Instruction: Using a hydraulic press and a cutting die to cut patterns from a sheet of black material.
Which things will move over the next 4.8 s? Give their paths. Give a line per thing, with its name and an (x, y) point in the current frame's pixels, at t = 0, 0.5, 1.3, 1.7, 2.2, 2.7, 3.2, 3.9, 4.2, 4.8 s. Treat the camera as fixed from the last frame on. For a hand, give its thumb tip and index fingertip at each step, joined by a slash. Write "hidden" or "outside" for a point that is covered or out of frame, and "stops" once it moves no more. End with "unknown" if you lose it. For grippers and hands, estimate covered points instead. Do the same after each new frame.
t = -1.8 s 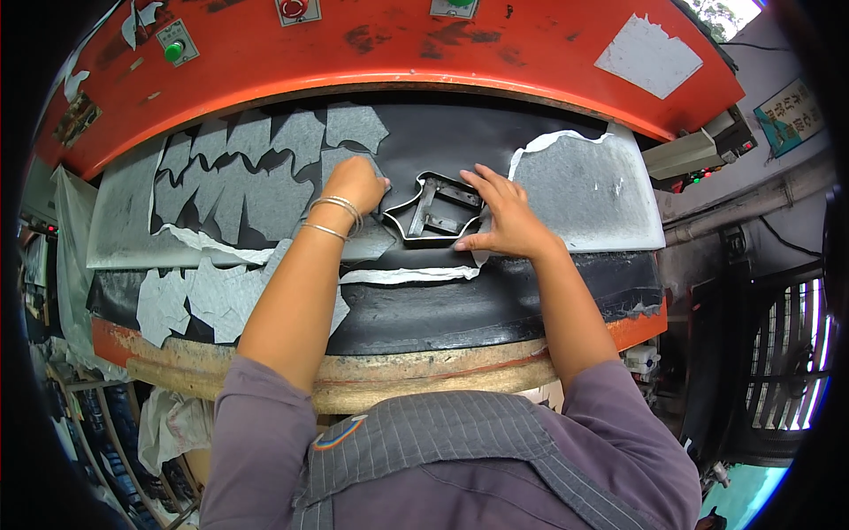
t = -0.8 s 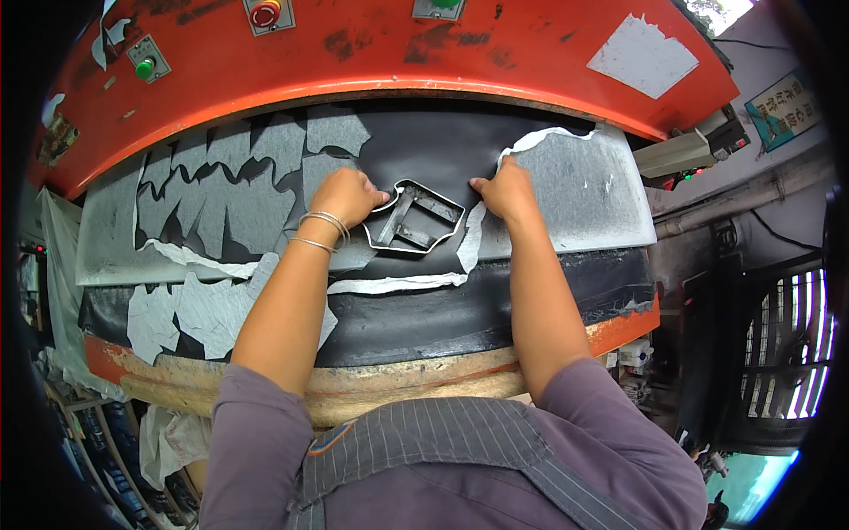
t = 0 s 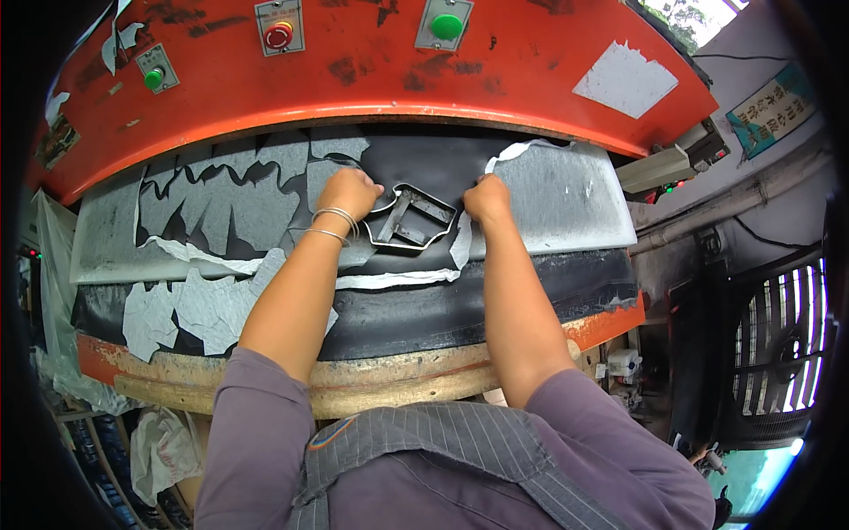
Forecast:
metal cutting die: (413, 220) (400, 196) (403, 207) (401, 208) (412, 201) (408, 206) (401, 197) (391, 184) (385, 176) (413, 199)
black sheet with cut-out holes: (316, 205) (309, 201) (298, 205) stops
sliding press table with cutting board: (365, 305) (365, 305) (365, 305) (365, 305) (365, 305) (365, 305) (365, 305) (334, 245) (343, 268) (349, 302)
left hand: (382, 190)/(370, 192) (375, 160)/(366, 161) (352, 232)/(349, 211) (346, 241)/(344, 212) (353, 233)/(351, 205) (350, 241)/(347, 212) (96, 148)/(105, 144) (336, 329)/(329, 324) (350, 357)/(335, 360) (360, 252)/(346, 245)
right hand: (468, 191)/(479, 189) (420, 227)/(426, 199) (431, 216)/(429, 172) (413, 246)/(434, 176) (422, 242)/(451, 169) (415, 244)/(453, 177) (436, 52)/(465, 39) (388, 346)/(382, 313) (397, 381)/(391, 347) (366, 223)/(409, 191)

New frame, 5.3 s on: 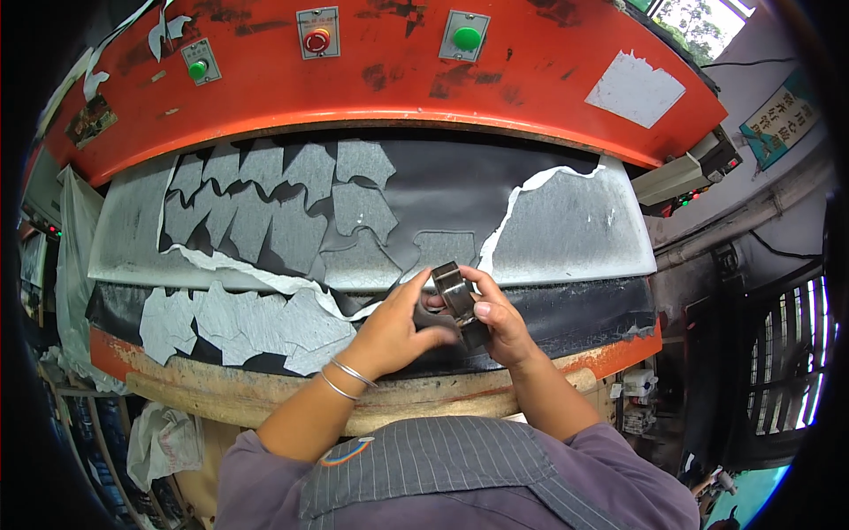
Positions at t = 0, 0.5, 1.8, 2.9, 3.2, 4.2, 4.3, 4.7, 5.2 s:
metal cutting die: (459, 305) (435, 190) (424, 196) (425, 195) (423, 193) (433, 195) (428, 195) (430, 195) (431, 204)
cut piece with grey backing: (432, 311) (369, 363) stops
left hand: (450, 337)/(428, 279) (392, 291)/(381, 259) (396, 246)/(395, 233) (396, 242)/(394, 230) (395, 238)/(395, 224) (390, 227)/(388, 211) (389, 226)/(388, 206) (391, 228)/(388, 211) (327, 203)/(321, 192)
right hand: (479, 306)/(453, 267) (418, 230)/(420, 183) (443, 207)/(460, 190) (467, 221)/(465, 210) (444, 225)/(462, 206) (450, 231)/(465, 174) (444, 234)/(463, 176) (444, 229)/(460, 175) (459, 226)/(500, 173)

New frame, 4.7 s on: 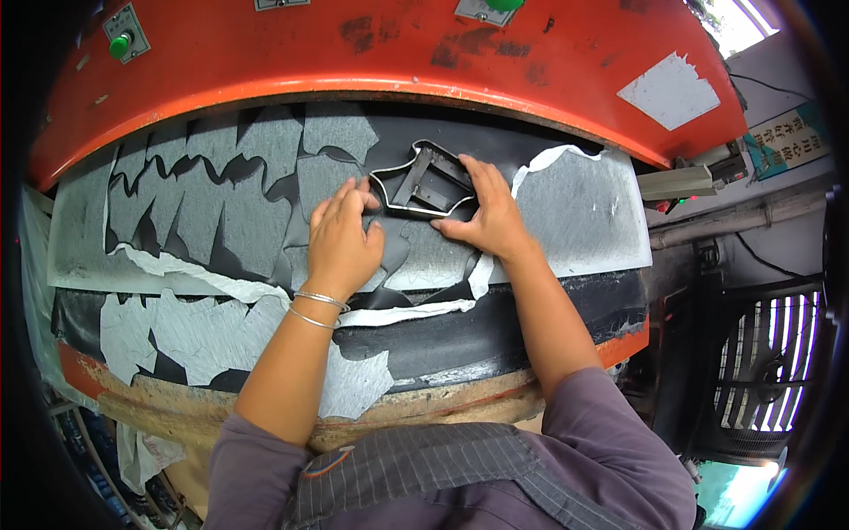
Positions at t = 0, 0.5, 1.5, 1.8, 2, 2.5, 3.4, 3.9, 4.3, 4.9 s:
metal cutting die: (423, 182) (424, 194) (424, 194) (424, 194) (424, 200) (470, 261) (398, 124) (413, 125) (415, 125) (415, 148)
sliding press table with cutting board: (356, 321) (356, 321) (338, 315) (340, 319) (348, 332) stops
cut piece with grey backing: hidden hidden hidden hidden hidden (438, 261) (394, 336) stops
left hand: (372, 226)/(369, 205) (287, 203)/(279, 186) (367, 477)/(354, 470) (363, 461)/(345, 453) (359, 404)/(354, 394) (464, 308)/(449, 212) (350, 165)/(346, 135) (362, 157)/(357, 117) (363, 158)/(359, 120) (113, 134)/(127, 125)
right hand: (439, 226)/(464, 158) (464, 233)/(523, 167) (398, 470)/(396, 455) (385, 453)/(402, 419) (364, 235)/(427, 212) (506, 295)/(474, 246) (421, 146)/(406, 116) (438, 159)/(457, 113) (439, 160)/(462, 117) (489, 106)/(518, 86)

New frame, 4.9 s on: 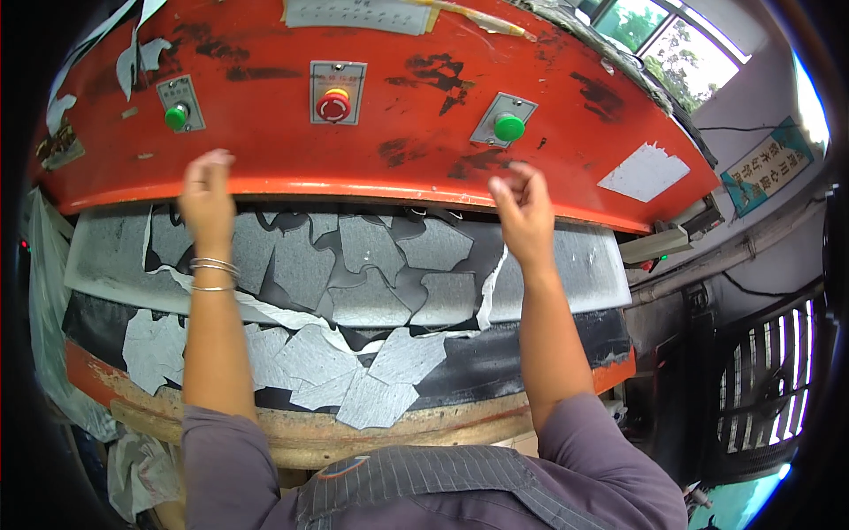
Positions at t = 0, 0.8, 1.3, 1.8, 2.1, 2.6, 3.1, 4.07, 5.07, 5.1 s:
metal cutting die: (432, 213) (432, 213) (432, 213) (443, 211) (462, 276) (487, 214) (487, 224) (490, 223) hidden hidden
sliding press table with cutting board: (358, 352) (378, 335) (392, 350) (408, 348) (408, 348) (408, 348) (408, 348) (408, 348) (374, 350) (376, 350)
cut piece with grey backing: hidden hidden hidden hidden (420, 278) (448, 295) (424, 382) stops
left hand: (215, 157)/(224, 154) (429, 444)/(421, 440) (424, 426)/(416, 428) (437, 272)/(420, 244) (436, 278)/(434, 258) (464, 308)/(458, 300) (455, 250)/(456, 218) (453, 235)/(463, 203) (383, 449)/(376, 438) (411, 468)/(404, 456)
right hand: (491, 185)/(509, 170) (456, 452)/(451, 427) (463, 314)/(453, 275) (445, 229)/(445, 197) (465, 298)/(458, 276) (480, 227)/(498, 217) (505, 250)/(507, 214) (505, 252)/(506, 225) (450, 462)/(458, 428) (451, 476)/(457, 443)

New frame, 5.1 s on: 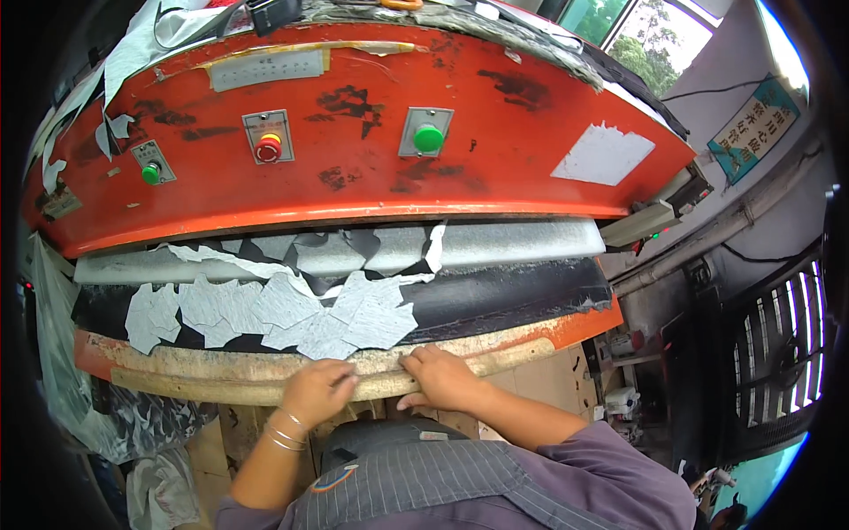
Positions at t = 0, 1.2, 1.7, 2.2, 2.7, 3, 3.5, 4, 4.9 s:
metal cutting die: hidden (453, 187) (432, 155) (425, 150) (422, 144) (420, 144) (420, 146) (412, 154) hidden
sliding press table with cutting board: (348, 303) (379, 319) (379, 319) (379, 319) (379, 319) (379, 319) (379, 319) (379, 319) (359, 306)
black cut piece: hidden (432, 220) (479, 300) (486, 296) stops
left hand: (356, 381)/(351, 372) (442, 205)/(431, 179) (475, 281)/(464, 265) (420, 195)/(415, 189) (407, 176)/(392, 150) (404, 175)/(388, 152) (403, 175)/(387, 153) (397, 176)/(384, 154) (385, 380)/(382, 376)
right hand: (403, 402)/(408, 366) (453, 212)/(447, 207) (444, 176)/(439, 166) (443, 169)/(449, 145) (439, 159)/(442, 136) (439, 160)/(438, 138) (439, 161)/(439, 138) (435, 165)/(443, 145) (438, 393)/(430, 366)

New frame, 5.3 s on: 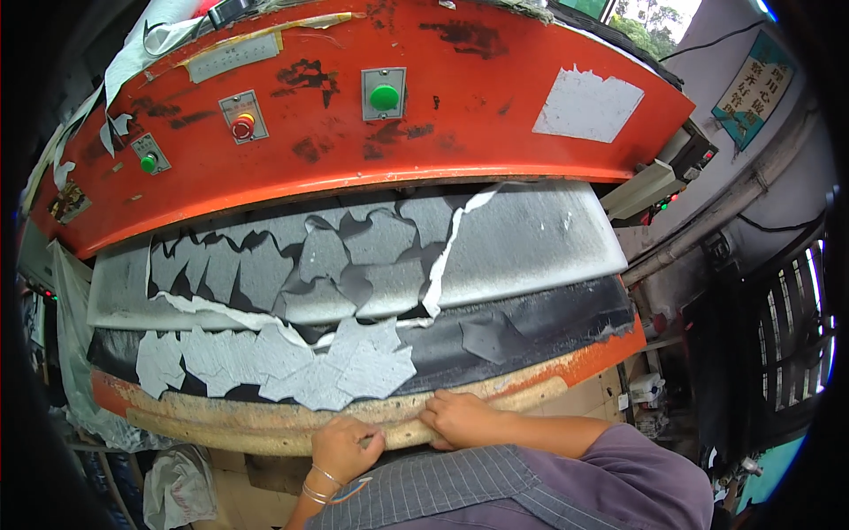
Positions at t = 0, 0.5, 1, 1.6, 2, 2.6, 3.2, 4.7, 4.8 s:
metal cutting die: hidden (393, 175) (385, 210) (402, 315) (483, 238) (466, 192) (460, 183) hidden hidden
cut piece with grey backing: hidden hidden hidden (386, 331) (414, 341) (424, 337) stops
left hand: (380, 433)/(375, 434) (417, 371)/(416, 369) (369, 332)/(363, 310) (385, 328)/(379, 330) (398, 349)/(384, 352) (412, 350)/(391, 353) (410, 284)/(400, 260) (151, 207)/(135, 191) (195, 250)/(196, 235)
right hand: (438, 440)/(432, 418) (383, 192)/(395, 163) (385, 233)/(388, 198) (406, 334)/(397, 308) (489, 225)/(501, 225) (481, 192)/(484, 187) (468, 197)/(475, 167) (365, 131)/(391, 123) (374, 205)/(400, 188)

